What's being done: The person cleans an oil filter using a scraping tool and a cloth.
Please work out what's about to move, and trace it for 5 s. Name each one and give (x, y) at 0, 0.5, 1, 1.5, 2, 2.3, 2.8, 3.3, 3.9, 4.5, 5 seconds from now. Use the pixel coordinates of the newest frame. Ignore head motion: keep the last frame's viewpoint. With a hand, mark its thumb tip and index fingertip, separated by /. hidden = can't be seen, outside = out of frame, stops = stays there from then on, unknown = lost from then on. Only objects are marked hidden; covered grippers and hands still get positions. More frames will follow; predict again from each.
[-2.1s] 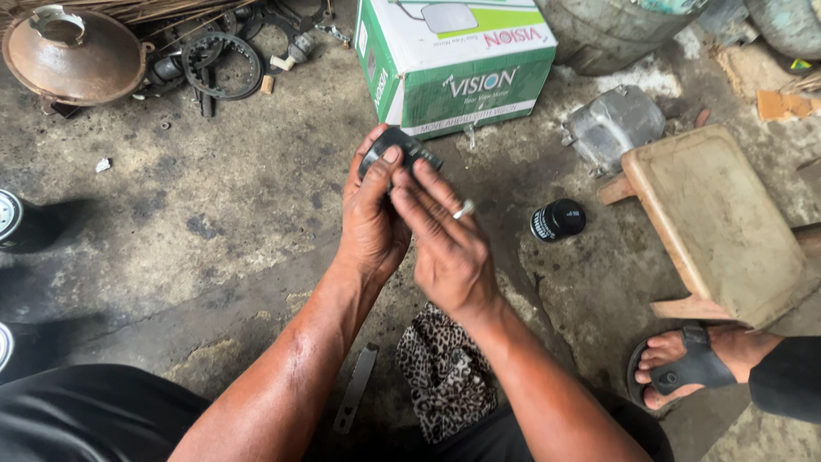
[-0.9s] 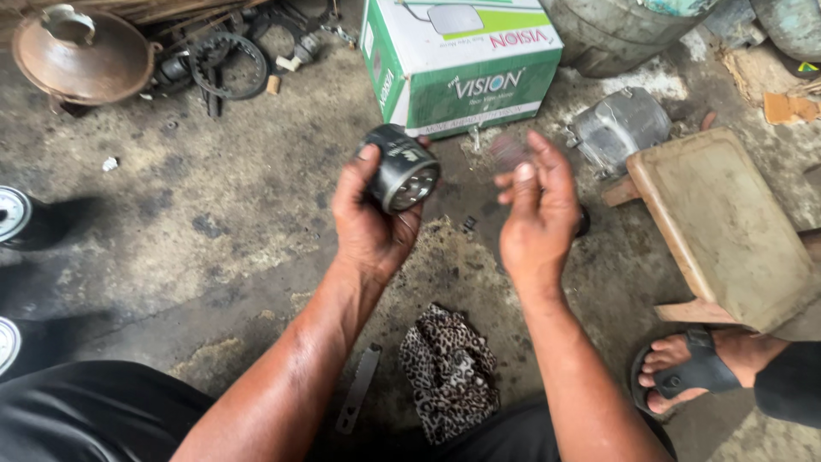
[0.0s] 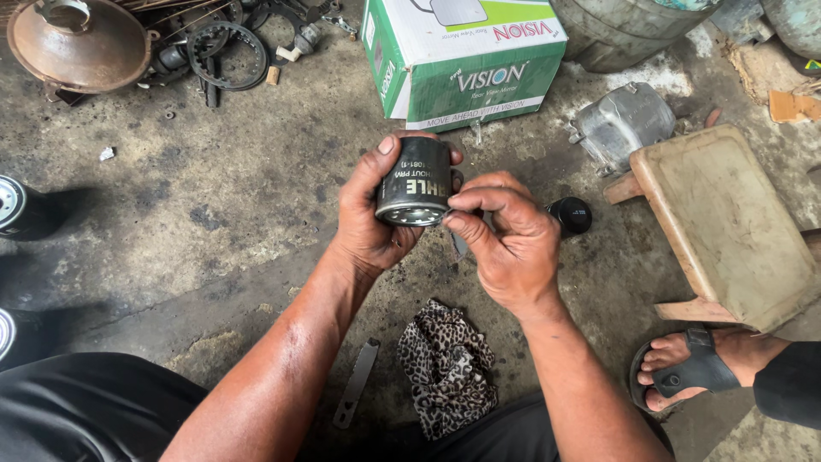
black Mahle oil filter: (416, 181) (418, 182) (424, 186) (412, 183) (427, 190) (412, 187) (429, 209) (414, 187) (427, 197) (415, 194) (408, 186)
small dark piece of sandpaper: (457, 228) (460, 228) (462, 228) (454, 231) (455, 212) (448, 218) (419, 224) (439, 230) (430, 230) (441, 242) (447, 236)
left hand: (385, 139)/(433, 139) (401, 135)/(436, 150) (409, 142)/(430, 149) (390, 129)/(439, 143) (407, 151)/(436, 153) (388, 140)/(431, 150) (443, 169)/(463, 177) (409, 161)/(430, 157) (437, 174)/(451, 169) (402, 159)/(443, 153) (380, 149)/(429, 143)
right hand: (451, 222)/(457, 205) (450, 213)/(459, 199) (445, 213)/(454, 196) (453, 215)/(461, 201) (450, 215)/(458, 194) (444, 221)/(454, 196) (424, 238)/(431, 218) (431, 233)/(439, 220) (425, 239)/(434, 221) (436, 240)/(445, 222) (438, 235)/(453, 216)

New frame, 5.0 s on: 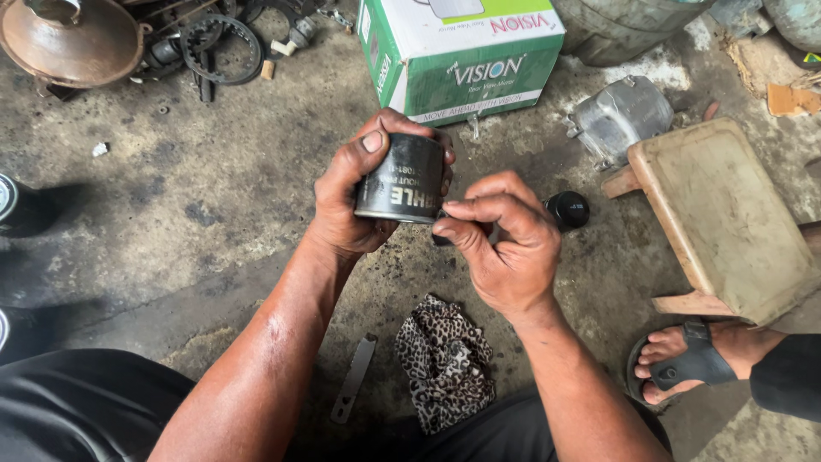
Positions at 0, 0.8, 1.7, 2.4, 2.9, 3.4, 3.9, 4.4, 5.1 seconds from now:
black Mahle oil filter: (402, 177) (382, 177) (435, 175) (449, 174) (435, 170) (428, 165) (398, 150) (422, 163) (426, 173)
small dark piece of sandpaper: (441, 228) (441, 225) (432, 224) (424, 227) (418, 230) (459, 212) (504, 192) (463, 196) (456, 209)
left hand: (372, 139)/(423, 134) (343, 141)/(402, 127) (427, 143)/(444, 130) (449, 153)/(461, 140) (429, 137)/(442, 129) (395, 129)/(432, 117) (344, 108)/(407, 106) (398, 127)/(421, 113) (415, 139)/(431, 125)
right hand: (433, 227)/(448, 208) (435, 219)/(444, 208) (430, 219)/(436, 206) (425, 232)/(430, 219) (419, 233)/(428, 217) (446, 210)/(471, 193) (512, 171)/(526, 175) (466, 186)/(465, 176) (452, 208)/(461, 188)

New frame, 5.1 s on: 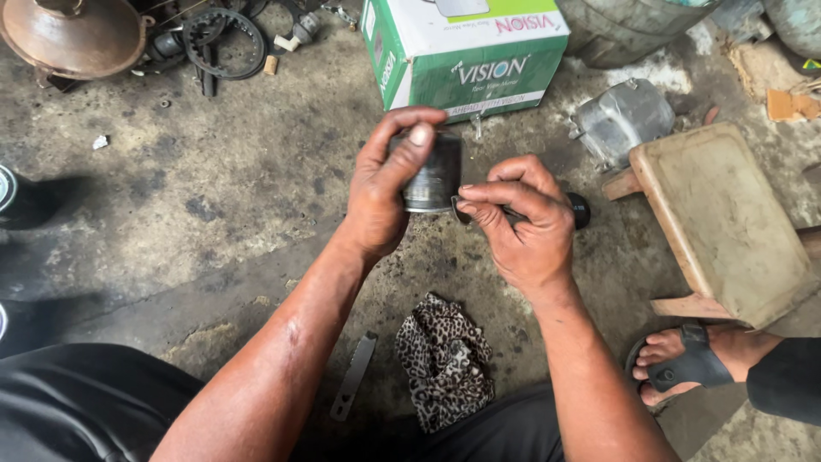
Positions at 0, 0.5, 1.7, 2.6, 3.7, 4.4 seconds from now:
black Mahle oil filter: (431, 172) (437, 169) (375, 141) (402, 160) (407, 169) (422, 175)
small dark piece of sandpaper: (460, 208) (415, 217) (421, 161) (464, 190) (446, 174) (462, 171)
left hand: (421, 138)/(436, 124) (426, 132)/(445, 124) (313, 109)/(379, 109) (349, 129)/(401, 118) (398, 143)/(402, 115) (423, 157)/(414, 119)
right hand: (456, 207)/(465, 187) (427, 223)/(429, 208) (424, 157)/(427, 148) (458, 182)/(461, 176) (452, 166)/(444, 168) (472, 163)/(466, 177)

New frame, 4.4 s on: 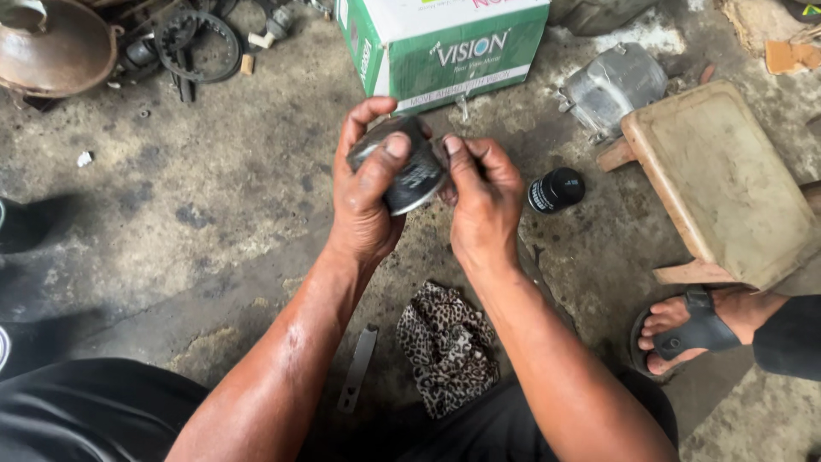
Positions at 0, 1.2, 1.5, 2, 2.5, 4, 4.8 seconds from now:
black Mahle oil filter: (400, 164) (388, 159) (390, 158) (382, 161) (390, 161) (335, 162) (355, 178)
small dark piece of sandpaper: (443, 157) (432, 162) (436, 160) (437, 173) (414, 192) (426, 174) (359, 210)
left hand: (397, 146)/(388, 107) (378, 137)/(373, 100) (382, 138)/(372, 97) (344, 136)/(379, 88) (370, 137)/(388, 91) (292, 131)/(328, 133) (318, 149)/(344, 144)
right hand: (451, 148)/(447, 163) (436, 150)/(436, 162) (435, 153)/(433, 167) (447, 155)/(447, 147) (407, 196)/(411, 182) (433, 207)/(425, 174) (384, 212)/(374, 197)

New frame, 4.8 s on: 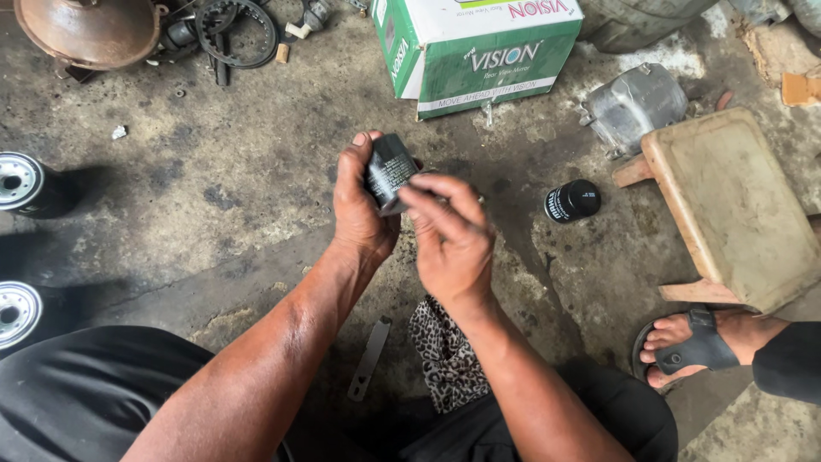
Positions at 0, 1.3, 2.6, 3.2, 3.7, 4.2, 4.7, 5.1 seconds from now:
black Mahle oil filter: (390, 172) (392, 165) (387, 161) (394, 162) (393, 161) (394, 164) (406, 159) (410, 165)
small dark piece of sandpaper: (395, 203) (427, 184) (396, 195) (404, 192) (417, 186) (430, 190) (399, 191) (394, 200)
left hand: (360, 141)/(382, 139) (362, 134)/(384, 123) (351, 129)/(378, 126) (359, 132)/(386, 127) (357, 128)/(385, 124) (359, 131)/(387, 122) (367, 130)/(412, 140) (385, 142)/(402, 148)
right hand: (419, 207)/(411, 192) (427, 196)/(423, 178) (412, 209)/(407, 188) (420, 207)/(418, 185) (409, 206)/(411, 195) (425, 205)/(425, 185) (414, 203)/(412, 182) (421, 209)/(416, 188)

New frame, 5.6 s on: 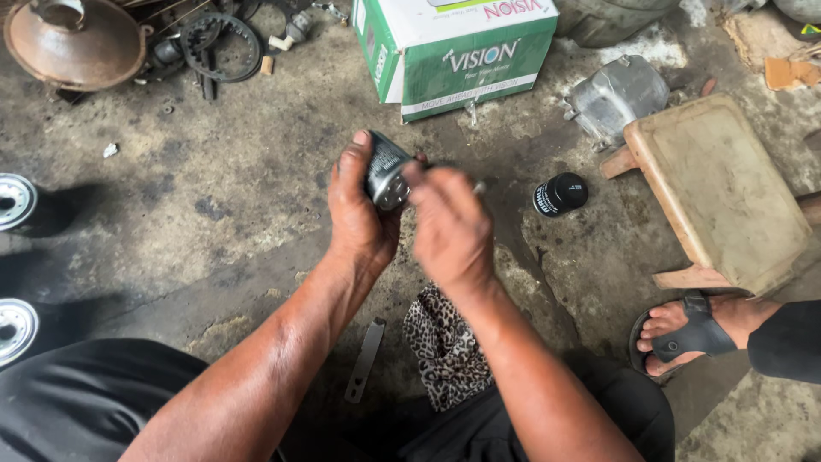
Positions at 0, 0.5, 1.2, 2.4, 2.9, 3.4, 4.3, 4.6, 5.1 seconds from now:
black Mahle oil filter: (389, 171) (391, 171) (392, 169) (394, 167) (393, 171) (393, 169) (388, 168) (389, 169) (410, 167)
small dark piece of sandpaper: (413, 172) (437, 158) (434, 159) (396, 199) (431, 180) (424, 187) (446, 166) (391, 193) (444, 162)
left hand: (356, 140)/(375, 146) (368, 146)/(372, 147) (370, 142)/(373, 139) (384, 144)/(389, 125) (378, 143)/(385, 125) (369, 135)/(381, 122) (356, 138)/(379, 125) (361, 141)/(382, 132) (374, 135)/(394, 126)
right hand: (418, 181)/(411, 174) (440, 178)/(436, 164) (437, 183)/(436, 176) (423, 208)/(413, 187) (434, 192)/(426, 174) (423, 206)/(422, 190) (444, 179)/(446, 172) (415, 202)/(415, 194) (450, 180)/(450, 168)

